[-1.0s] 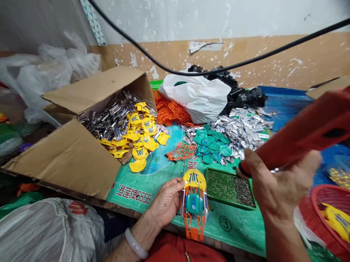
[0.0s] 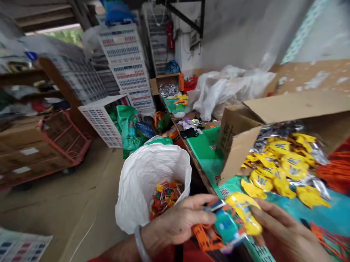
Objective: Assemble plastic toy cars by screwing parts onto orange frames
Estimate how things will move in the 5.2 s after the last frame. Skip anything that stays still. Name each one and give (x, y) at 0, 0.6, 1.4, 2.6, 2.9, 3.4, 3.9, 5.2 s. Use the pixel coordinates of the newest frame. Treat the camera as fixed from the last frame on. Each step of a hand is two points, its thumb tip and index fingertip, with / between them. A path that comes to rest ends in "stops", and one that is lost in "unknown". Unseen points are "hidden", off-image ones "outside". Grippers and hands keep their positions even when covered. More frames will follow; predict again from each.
assembled toy car with yellow hood: (227, 223) (164, 192) hidden hidden hidden hidden hidden hidden
orange plastic car frame: (332, 242) (332, 242) (333, 243) (281, 237) (268, 223) outside outside (264, 208)
left hand: (222, 220)/(227, 203) (162, 195)/(162, 182) (349, 257)/outside (314, 228)/(326, 236) (300, 221)/(302, 222) outside outside (331, 211)/(314, 202)
right hand: (257, 216)/(250, 207) (169, 174)/(170, 173) outside outside outside outside unknown

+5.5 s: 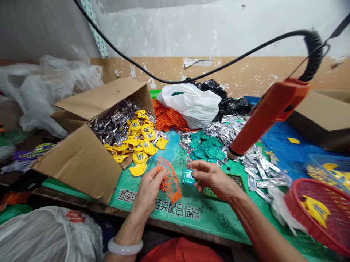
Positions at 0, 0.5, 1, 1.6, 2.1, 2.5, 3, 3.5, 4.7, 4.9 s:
orange electric screwdriver: (266, 116) (266, 116) (266, 116) (266, 116) (266, 116) (266, 116) (266, 116) (266, 116) (281, 110) (275, 118)
orange plastic car frame: (169, 180) (182, 181) (178, 176) (185, 177) (185, 177) (183, 178) (184, 179) (182, 181) (190, 196) (189, 194)
teal plastic car roof: (189, 177) (187, 181) (190, 179) (194, 178) (193, 179) (191, 181) (191, 180) (190, 183) (192, 194) (190, 192)
left hand: (170, 170)/(171, 172) (184, 176)/(184, 175) (185, 182)/(185, 182) (186, 177)/(186, 170) (186, 178)/(186, 173) (185, 177)/(186, 173) (186, 177)/(187, 173) (186, 180)/(188, 175) (196, 194)/(192, 186) (194, 192)/(190, 184)
right hand: (191, 175)/(187, 168) (189, 171)/(191, 170) (181, 174)/(181, 176) (196, 185)/(195, 173) (194, 186)/(193, 173) (190, 185)/(192, 175) (191, 185)/(193, 174) (188, 187)/(190, 179) (246, 129)/(251, 117) (233, 141)/(237, 125)

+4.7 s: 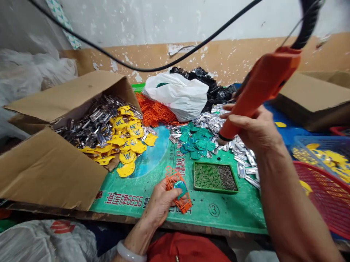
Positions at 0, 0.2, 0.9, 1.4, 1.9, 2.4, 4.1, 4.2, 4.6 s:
orange electric screwdriver: (258, 92) (252, 102) (250, 135) (246, 135) (243, 137) (257, 139) (245, 165) (247, 164) (281, 134)
orange plastic car frame: (178, 191) (177, 189) (184, 196) stops
teal plastic car roof: (180, 189) (178, 187) (185, 192) stops
left hand: (184, 190)/(181, 181) (182, 187)/(179, 179) (189, 191)/(187, 182) (189, 190)/(187, 182) (190, 192)/(187, 183) (190, 191)/(190, 183) (191, 191)/(193, 182) (191, 191)/(192, 182) (190, 197)/(190, 183)
right hand: (228, 118)/(233, 104) (216, 132)/(220, 114) (214, 147)/(220, 137) (211, 148)/(218, 138) (210, 149)/(217, 145) (220, 152)/(231, 135) (189, 183)/(196, 160) (190, 182)/(198, 157) (227, 151)/(238, 138)

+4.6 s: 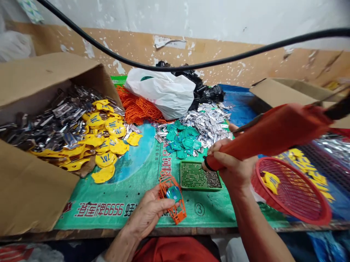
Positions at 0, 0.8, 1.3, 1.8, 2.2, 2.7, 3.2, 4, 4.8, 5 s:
orange electric screwdriver: (268, 135) (240, 140) (237, 140) (265, 136) (253, 155) (249, 152) (248, 152) (245, 144) (243, 140) (243, 141)
orange plastic car frame: (173, 199) (173, 196) (173, 196) (172, 194) (171, 194) (171, 193) (170, 192) (167, 187) stops
teal plastic car roof: (174, 194) (173, 191) (173, 191) (171, 189) (170, 188) stops
left hand: (177, 200)/(176, 184) (175, 194)/(175, 185) (175, 193)/(174, 183) (173, 191)/(171, 181) (170, 191)/(171, 179) (171, 190)/(170, 179) (173, 189)/(171, 179) stops
right hand: (214, 151)/(225, 138) (203, 153)/(207, 154) (201, 153)/(206, 154) (213, 154)/(219, 146) (207, 176)/(221, 137) (202, 174)/(214, 138) (199, 174)/(214, 136) (186, 168)/(195, 169) (182, 164)/(190, 167) (182, 164)/(190, 168)

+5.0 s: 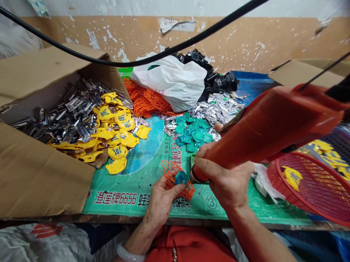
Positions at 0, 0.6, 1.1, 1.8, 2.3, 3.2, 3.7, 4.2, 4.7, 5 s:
orange electric screwdriver: (271, 131) (268, 130) (269, 131) (273, 137) (270, 136) (277, 147) (330, 129) (280, 137) (274, 139) (273, 139)
orange plastic car frame: (178, 180) (180, 182) (180, 183) (179, 185) (180, 185) (177, 186) (181, 185) stops
right hand: (196, 157)/(204, 162) (196, 158)/(205, 161) (196, 159)/(204, 162) (201, 158)/(214, 151) (199, 159)/(213, 145) (199, 168)/(217, 135) (235, 150)/(252, 134) (222, 151)/(229, 149) (221, 152)/(227, 151) (221, 152)/(227, 153)

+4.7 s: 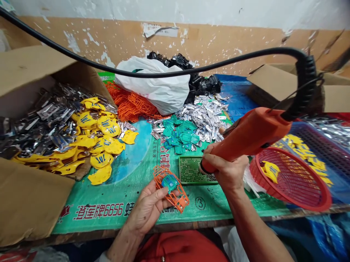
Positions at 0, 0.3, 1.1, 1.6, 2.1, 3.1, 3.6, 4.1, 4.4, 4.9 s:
orange electric screwdriver: (247, 138) (247, 138) (231, 147) (218, 149) (219, 148) (225, 154) (240, 149) (253, 89) stops
orange plastic car frame: (172, 189) (172, 190) (171, 190) (171, 189) (171, 190) (171, 195) (172, 194) (149, 186) (143, 183) (138, 186)
teal plastic car roof: (170, 183) (170, 183) (170, 183) (169, 183) (169, 182) (169, 186) (169, 186) (153, 181) (145, 177) (143, 183)
left hand: (171, 188)/(169, 177) (169, 186)/(169, 177) (169, 185)/(172, 175) (168, 184)/(171, 176) (169, 184)/(172, 177) (169, 186)/(172, 179) (172, 192)/(173, 180) (153, 188)/(151, 174) (138, 176)/(141, 168) (137, 182)/(136, 173)
right hand: (204, 154)/(210, 152) (204, 154)/(210, 154) (193, 167)/(209, 125) (179, 173)/(191, 135) (180, 178)/(194, 132) (175, 184)/(186, 144) (189, 179)/(199, 133) (186, 142)/(199, 116) (152, 139)/(153, 133) (153, 160)/(155, 154)

